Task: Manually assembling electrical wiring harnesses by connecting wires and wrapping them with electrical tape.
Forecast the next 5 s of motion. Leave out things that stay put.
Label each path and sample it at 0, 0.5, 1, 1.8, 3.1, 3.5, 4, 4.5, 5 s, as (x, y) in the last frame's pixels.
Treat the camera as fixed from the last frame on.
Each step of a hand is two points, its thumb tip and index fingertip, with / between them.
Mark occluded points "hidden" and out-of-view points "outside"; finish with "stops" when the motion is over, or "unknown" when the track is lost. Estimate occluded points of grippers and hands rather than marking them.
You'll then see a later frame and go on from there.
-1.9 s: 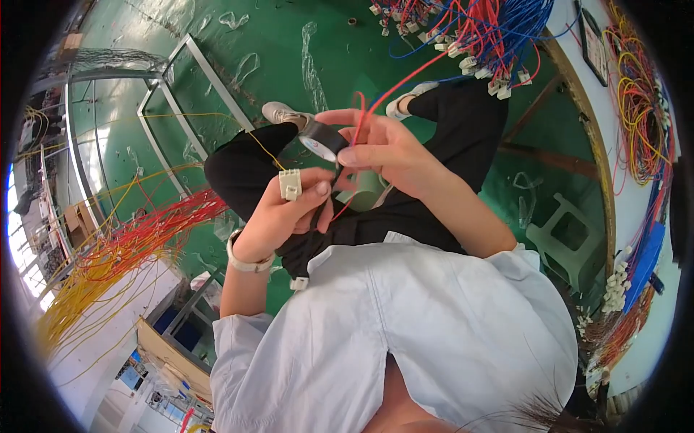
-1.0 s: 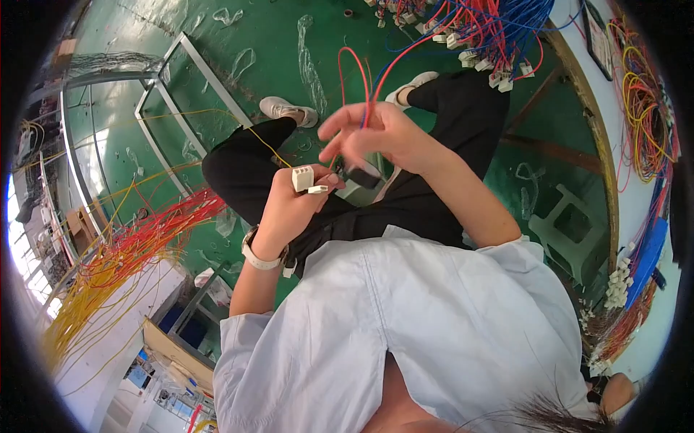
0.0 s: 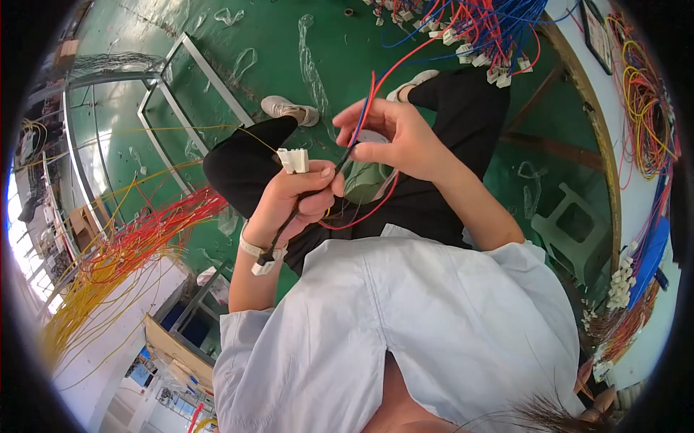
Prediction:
black electrical tape roll: (371, 143) hidden hidden (437, 209) (359, 137) (343, 136) (374, 168) (335, 107) (450, 57)
multicolored wire harness with white connectors: (323, 182) (363, 158) (382, 142) (390, 189) (331, 201) (327, 183) (327, 176) (319, 175) (325, 173)
left hand: (329, 167)/(336, 189) (378, 140)/(390, 139) (394, 123)/(397, 142) (398, 186)/(392, 185) (338, 179)/(345, 202) (344, 180)/(353, 182) (337, 169)/(340, 180) (327, 163)/(327, 181) (333, 161)/(333, 179)
right hand: (357, 152)/(342, 128) (386, 162)/(386, 165) (399, 169)/(403, 174) (413, 190)/(414, 195) (375, 149)/(340, 119) (348, 151)/(333, 128) (378, 176)/(351, 140) (358, 138)/(342, 102) (374, 158)/(360, 146)

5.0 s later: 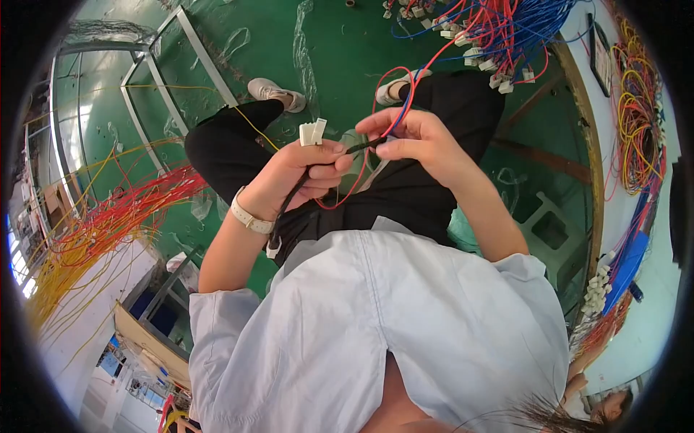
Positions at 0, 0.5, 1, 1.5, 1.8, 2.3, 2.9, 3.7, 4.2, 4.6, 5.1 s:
black electrical tape roll: (464, 59) (569, 55) (628, 67) stops
multicolored wire harness with white connectors: (327, 158) (213, 245) (255, 185) (246, 126) (183, 209) (225, 232) (369, 117) (299, 146) (122, 209) (189, 169) (282, 129)
left hand: (337, 146)/(336, 165) (229, 254)/(241, 262) (261, 166)/(273, 197) (175, 103)/(214, 76) (131, 192)/(154, 197) (208, 208)/(220, 219) (383, 86)/(416, 93) (292, 129)/(318, 128) (102, 193)/(110, 208) (182, 156)/(189, 167) (266, 106)/(287, 110)
right hand: (380, 147)/(365, 134) (604, 143)/(601, 145) (396, 131)/(363, 58) (290, 142)/(290, 125) (254, 219)/(255, 223) (465, 19)/(449, 17) (378, 239)/(378, 234) (311, 212)/(317, 214) (374, 148)/(379, 158) (332, 127)/(328, 104) (289, 122)/(311, 140)

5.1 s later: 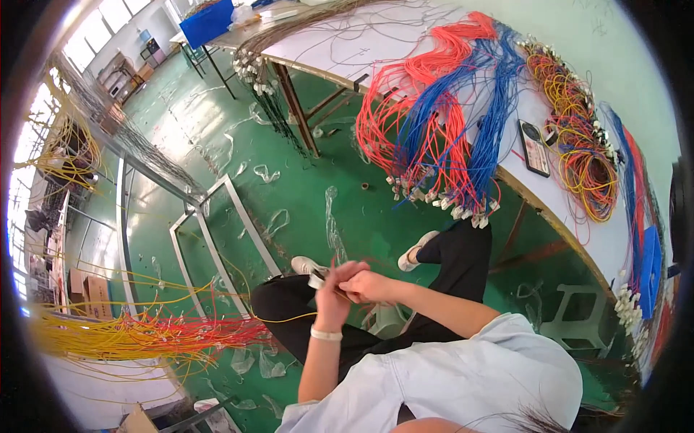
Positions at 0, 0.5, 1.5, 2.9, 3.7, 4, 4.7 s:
multicolored wire harness with white connectors: (336, 287) (205, 196) (384, 320) (312, 284) (279, 328) (269, 335) (310, 277)
left hand: (323, 271)/(339, 273) (189, 171)/(198, 178) (373, 292)/(382, 323) (283, 281)/(291, 285) (267, 318)/(285, 321) (240, 312)/(258, 312) (293, 260)/(301, 250)
right hand: (341, 282)/(357, 293) (362, 285)/(378, 297) (319, 265)/(329, 243) (378, 236)/(382, 205) (390, 237)/(391, 244) (368, 234)/(369, 243) (394, 249)/(397, 257)

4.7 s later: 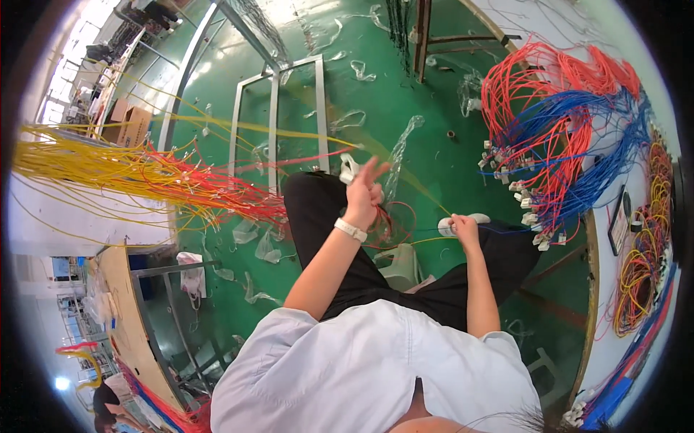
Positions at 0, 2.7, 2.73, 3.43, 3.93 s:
multicolored wire harness with white connectors: (363, 189) (395, 226) (397, 227) (392, 210) (388, 196)
left hand: (360, 164)/(373, 160) (404, 221)/(403, 230) (405, 221)/(403, 229) (397, 191)/(405, 199) (392, 183)/(390, 190)
right hand: (452, 213)/(448, 221) (404, 218)/(402, 231) (404, 216)/(400, 226) (410, 215)/(404, 230) (462, 232)/(463, 228)

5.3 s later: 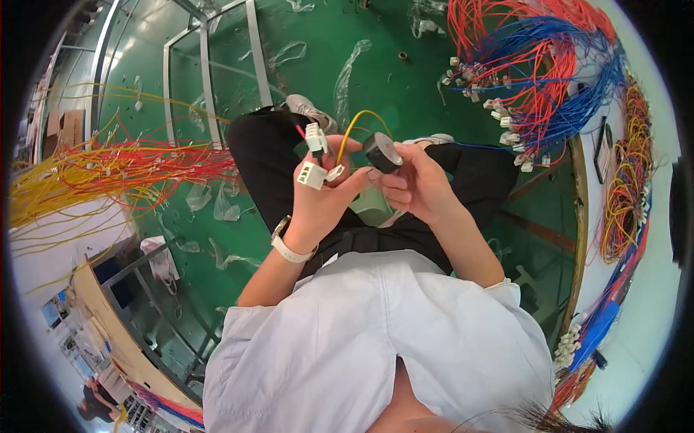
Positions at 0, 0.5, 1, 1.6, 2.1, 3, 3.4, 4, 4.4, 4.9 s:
black electrical tape roll: (382, 153) (382, 163) (380, 190) (341, 171) (336, 180) (331, 170) (313, 161) (346, 174) (334, 140) hidden
multicolored wire harness with white connectors: (325, 168) (330, 170) (338, 175) (302, 180) (287, 175) (299, 178) (300, 181) (302, 171) (320, 172) (331, 183)
left hand: (373, 174)/(361, 149) (366, 169)/(358, 160) (366, 183)/(362, 178) (305, 186)/(323, 192) (293, 166)/(304, 177) (308, 174)/(319, 188) (316, 168)/(322, 169) (310, 158)/(322, 167) (333, 162)/(339, 176) (340, 178)/(340, 191)
right hand: (402, 139)/(383, 167) (401, 148)/(393, 174) (383, 199)/(366, 173) (342, 149)/(317, 163) (333, 157)/(317, 158) (343, 177)/(319, 159) (353, 194)/(326, 128) (339, 183)/(345, 121) (356, 159)/(364, 114) (357, 174)/(361, 173)

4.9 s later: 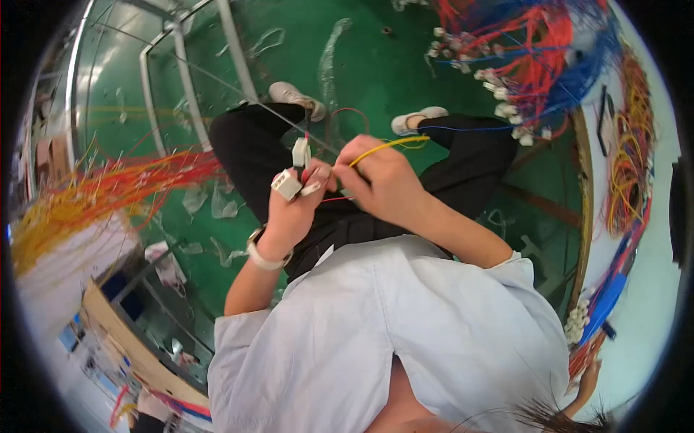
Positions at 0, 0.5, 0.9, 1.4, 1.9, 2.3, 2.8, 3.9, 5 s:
multicolored wire harness with white connectors: (314, 182) (304, 196) (277, 217) (271, 181) (324, 170) (258, 136) (408, 158) (347, 96) (358, 93)
left hand: (324, 174)/(326, 188) (317, 195)/(324, 189) (285, 194)/(330, 202) (279, 149)/(306, 106) (319, 149)/(336, 164) (263, 110)/(277, 112) (413, 154)/(405, 156) (355, 66)/(358, 87) (369, 71)/(376, 81)
right hand: (341, 169)/(344, 167) (628, 130)/(636, 131) (368, 178)/(384, 151) (357, 137)/(372, 137) (200, 42)/(182, 60) (384, 36)/(397, 60) (346, 22)/(346, 20) (411, 104)/(406, 89) (387, 94)/(374, 99)

